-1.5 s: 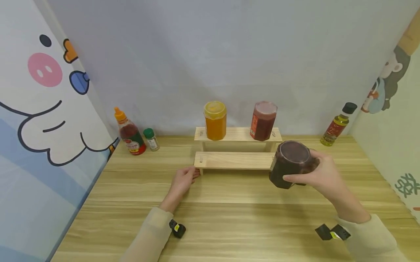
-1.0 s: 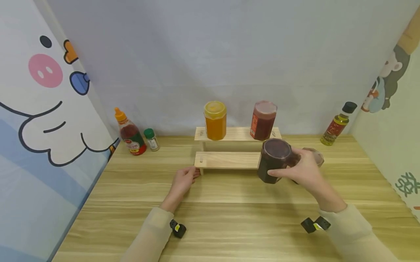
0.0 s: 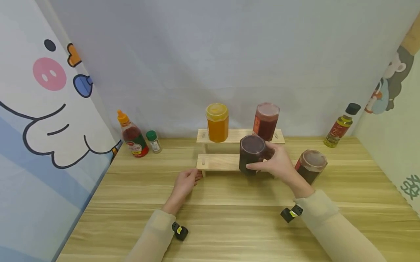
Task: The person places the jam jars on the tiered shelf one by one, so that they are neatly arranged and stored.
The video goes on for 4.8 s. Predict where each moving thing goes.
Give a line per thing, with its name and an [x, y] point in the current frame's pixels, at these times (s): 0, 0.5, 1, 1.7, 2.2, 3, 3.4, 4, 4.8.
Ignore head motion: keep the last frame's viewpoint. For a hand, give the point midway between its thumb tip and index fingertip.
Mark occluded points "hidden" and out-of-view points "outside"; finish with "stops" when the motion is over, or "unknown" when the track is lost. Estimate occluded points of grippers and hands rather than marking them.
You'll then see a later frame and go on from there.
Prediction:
dark purple jam jar: [251, 154] [235, 153] [225, 153] [220, 152] stops
right hand: [244, 153] [229, 151] [220, 151] [215, 150] [216, 150] [233, 155] [239, 158] [256, 158] [278, 159]

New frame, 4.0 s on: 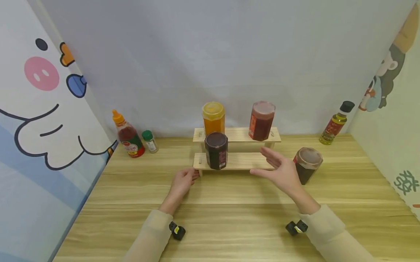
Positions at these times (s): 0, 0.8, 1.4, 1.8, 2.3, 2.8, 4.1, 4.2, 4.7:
right hand: [252, 157] [274, 157] [294, 155] [304, 153] [306, 156] [300, 160] [296, 164] [296, 164] [296, 159]

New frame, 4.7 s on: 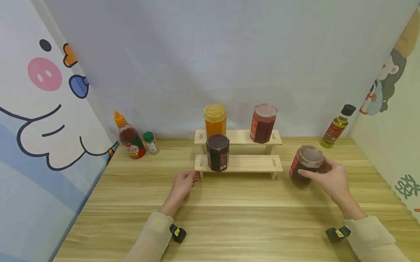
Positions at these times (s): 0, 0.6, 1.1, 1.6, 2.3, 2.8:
dark red jam jar with brownish lid: [306, 164] [298, 160] [284, 156] [274, 155] [267, 154] hidden
right hand: [297, 162] [289, 156] [276, 154] [267, 153] [260, 152] unknown

